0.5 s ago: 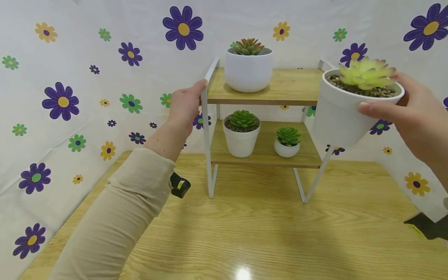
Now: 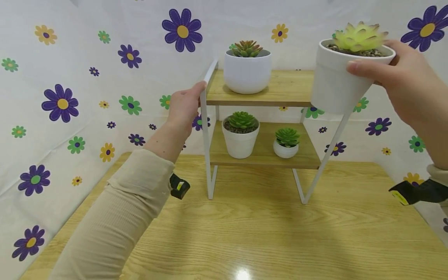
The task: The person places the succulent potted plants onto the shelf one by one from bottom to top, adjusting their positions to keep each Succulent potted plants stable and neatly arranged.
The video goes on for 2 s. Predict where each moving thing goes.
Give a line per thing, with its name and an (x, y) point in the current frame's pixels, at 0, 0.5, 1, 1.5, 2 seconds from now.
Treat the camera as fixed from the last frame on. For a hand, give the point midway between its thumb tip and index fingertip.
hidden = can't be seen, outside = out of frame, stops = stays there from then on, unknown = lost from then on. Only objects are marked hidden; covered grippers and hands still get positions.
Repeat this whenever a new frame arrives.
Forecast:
white pot with yellow-green succulent: (346, 72) (330, 73) (325, 72) (319, 68) (316, 66)
right hand: (343, 62) (324, 61) (320, 60) (313, 58) (310, 56)

